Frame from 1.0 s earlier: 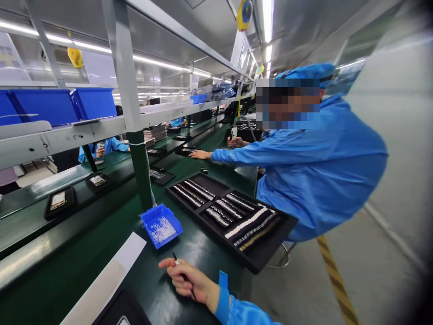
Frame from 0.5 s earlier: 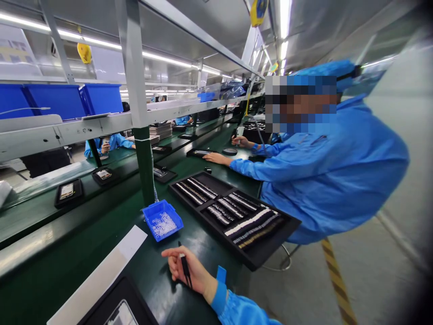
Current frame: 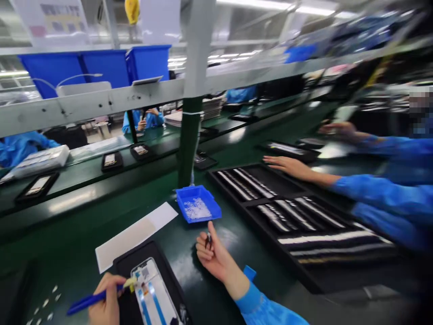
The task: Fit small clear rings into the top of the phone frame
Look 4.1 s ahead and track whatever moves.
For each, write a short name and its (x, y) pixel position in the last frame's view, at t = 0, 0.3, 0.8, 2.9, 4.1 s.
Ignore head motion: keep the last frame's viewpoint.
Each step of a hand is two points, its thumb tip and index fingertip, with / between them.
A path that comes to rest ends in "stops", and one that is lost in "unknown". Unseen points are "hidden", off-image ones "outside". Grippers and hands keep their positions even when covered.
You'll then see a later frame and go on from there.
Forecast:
blue pen-shaped tool with cream tip: hidden (104, 279) (105, 280) (117, 282) (132, 271)
black tweezers with white wrap: (209, 241) (179, 226) (158, 248) (170, 247) (159, 267)
right hand: (208, 220)/(205, 240) (178, 213)/(176, 222) (147, 245)/(147, 245) (163, 247)/(156, 246) (166, 267)/(147, 265)

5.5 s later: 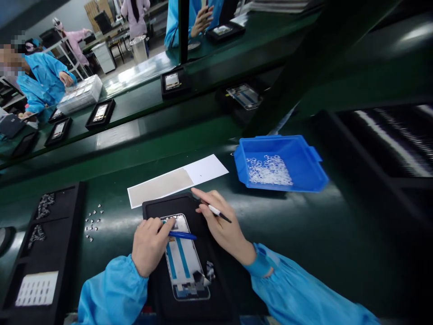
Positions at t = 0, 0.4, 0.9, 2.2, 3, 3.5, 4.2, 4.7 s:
blue pen-shaped tool with cream tip: (177, 234) (182, 234) (191, 192) (161, 202) (170, 207) (170, 207) (172, 207) (175, 209)
black tweezers with white wrap: (214, 210) (228, 196) (216, 161) (210, 212) (202, 212) (201, 212) (201, 211) (203, 215)
left hand: (164, 227)/(172, 220) (168, 229)/(174, 219) (190, 194)/(188, 182) (166, 203)/(167, 206) (170, 214)/(169, 219) stops
right hand: (200, 204)/(190, 190) (207, 189)/(206, 186) (197, 161)/(204, 164) (190, 208)/(199, 215) (182, 210)/(189, 219) (182, 210)/(188, 218) (183, 209)/(189, 217) (184, 213)/(190, 221)

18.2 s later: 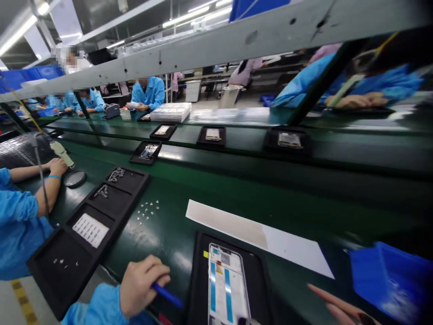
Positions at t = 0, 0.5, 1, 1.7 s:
blue pen-shaped tool with cream tip: (161, 291) (150, 214) (153, 209) (227, 257)
black tweezers with white wrap: hidden (265, 246) (271, 254) (284, 274)
left hand: (167, 277)/(170, 271) (146, 216)/(150, 212) (151, 211)/(151, 209) (231, 255)/(247, 261)

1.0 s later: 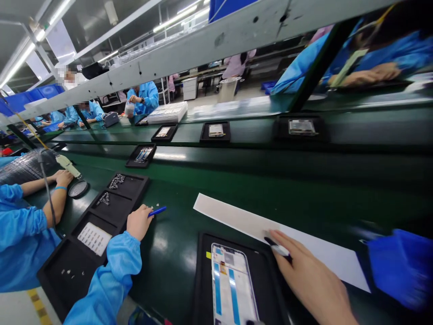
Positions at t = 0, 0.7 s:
blue pen-shaped tool with cream tip: (154, 213) (227, 258)
black tweezers with white wrap: (276, 252) (284, 271)
left hand: (152, 216)/(153, 214) (231, 255)/(247, 260)

